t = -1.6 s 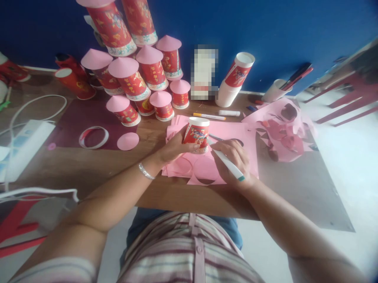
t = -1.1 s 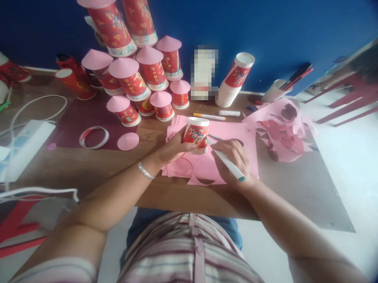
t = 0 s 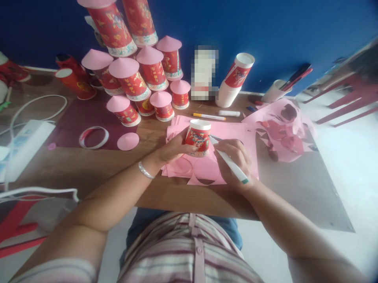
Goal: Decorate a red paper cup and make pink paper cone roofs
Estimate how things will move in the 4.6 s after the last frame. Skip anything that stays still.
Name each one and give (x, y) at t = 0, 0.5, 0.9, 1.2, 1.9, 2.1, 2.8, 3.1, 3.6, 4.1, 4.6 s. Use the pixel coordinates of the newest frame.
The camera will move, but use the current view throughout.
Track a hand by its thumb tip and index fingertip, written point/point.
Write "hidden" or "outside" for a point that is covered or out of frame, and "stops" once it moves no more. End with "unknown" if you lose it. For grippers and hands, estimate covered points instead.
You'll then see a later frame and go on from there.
white marker with green end: (232, 165) (232, 163) (230, 165) (229, 166) (232, 166) (231, 165) (226, 168) (227, 168) (229, 166) (227, 166) (224, 167)
right hand: (217, 153)/(214, 146) (217, 152)/(214, 144) (216, 153)/(212, 146) (214, 154)/(211, 150) (217, 152)/(214, 146) (216, 152)/(214, 146) (215, 157)/(209, 152) (215, 157)/(209, 152) (215, 153)/(213, 147) (215, 154)/(210, 149) (214, 158)/(206, 152)

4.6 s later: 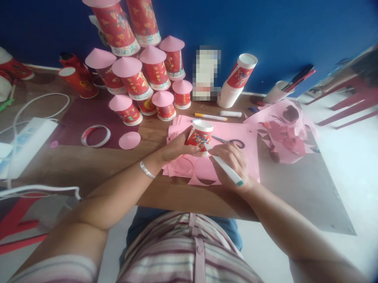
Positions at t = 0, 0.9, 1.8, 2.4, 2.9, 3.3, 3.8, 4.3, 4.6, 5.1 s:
red decorated paper cup: (200, 137) (201, 138) (201, 137) (190, 123) (189, 123) (192, 126) stops
white marker with green end: (225, 167) (228, 165) (226, 167) (221, 146) (221, 145) (219, 146) (218, 147) (215, 148) (213, 151) (216, 147)
left hand: (203, 150)/(204, 135) (208, 151)/(204, 133) (206, 150)/(203, 133) (198, 134)/(192, 120) (200, 133)/(193, 124) (202, 137)/(196, 123) (203, 137)/(196, 123) stops
right hand: (215, 158)/(208, 152) (216, 153)/(213, 148) (214, 157)/(210, 151) (204, 136)/(201, 133) (206, 138)/(206, 131) (205, 139)/(204, 134) (205, 139)/(202, 133) (203, 143)/(198, 137) (202, 145)/(198, 140) (204, 141)/(202, 136)

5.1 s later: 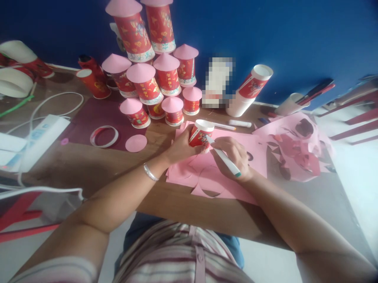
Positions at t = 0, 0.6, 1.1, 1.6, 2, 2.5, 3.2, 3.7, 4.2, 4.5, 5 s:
white marker with green end: (225, 160) (220, 161) (222, 162) (222, 159) (219, 161) (222, 156) (224, 160) (231, 154) (228, 154) (227, 154) (232, 156)
left hand: (212, 149)/(203, 130) (212, 148)/(201, 130) (210, 147)/(201, 130) (211, 149)/(201, 132) (212, 151)/(201, 131) (208, 143)/(199, 128) (204, 140)/(199, 125) stops
right hand: (212, 151)/(211, 147) (209, 154)/(206, 150) (210, 154)/(207, 150) (210, 152)/(206, 146) (209, 156)/(204, 149) (214, 151)/(206, 144) (211, 153)/(206, 143) (217, 146)/(214, 143) stops

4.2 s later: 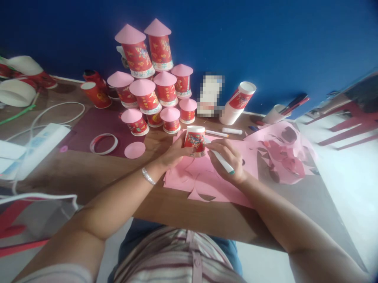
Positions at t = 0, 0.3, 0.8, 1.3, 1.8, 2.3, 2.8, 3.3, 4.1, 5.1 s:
white marker with green end: (220, 159) (220, 159) (224, 160) (227, 153) (227, 153) (224, 161) (223, 158) (225, 159) (220, 160) (222, 161)

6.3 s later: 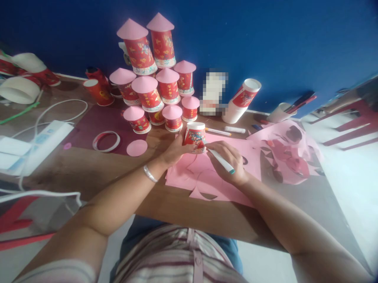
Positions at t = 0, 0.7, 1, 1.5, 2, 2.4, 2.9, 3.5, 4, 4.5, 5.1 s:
white marker with green end: (220, 160) (219, 163) (218, 161) (217, 161) (219, 162) (218, 163) (216, 163) (216, 162) (213, 165) (214, 165) (220, 159)
left hand: (200, 146)/(197, 130) (205, 150)/(197, 132) (207, 153)/(198, 134) (204, 150)/(197, 130) (203, 147)/(197, 130) (209, 152)/(197, 134) (207, 151)/(197, 133) (205, 148)/(195, 131) (208, 153)/(197, 133) (205, 149)/(195, 132) (201, 144)/(198, 131)

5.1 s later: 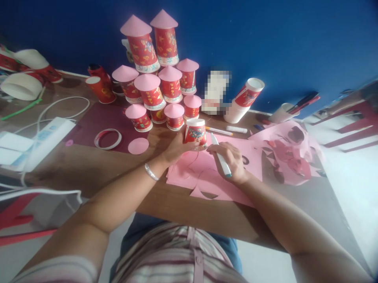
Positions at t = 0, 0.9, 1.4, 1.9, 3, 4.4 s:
white marker with green end: (221, 158) (218, 125) (216, 105) (215, 105) (219, 145) (219, 145)
right hand: (214, 154)/(206, 150) (219, 133)/(213, 130) (216, 114)/(210, 110) (215, 115)/(210, 110) (213, 146)/(210, 138) (206, 155)/(210, 138)

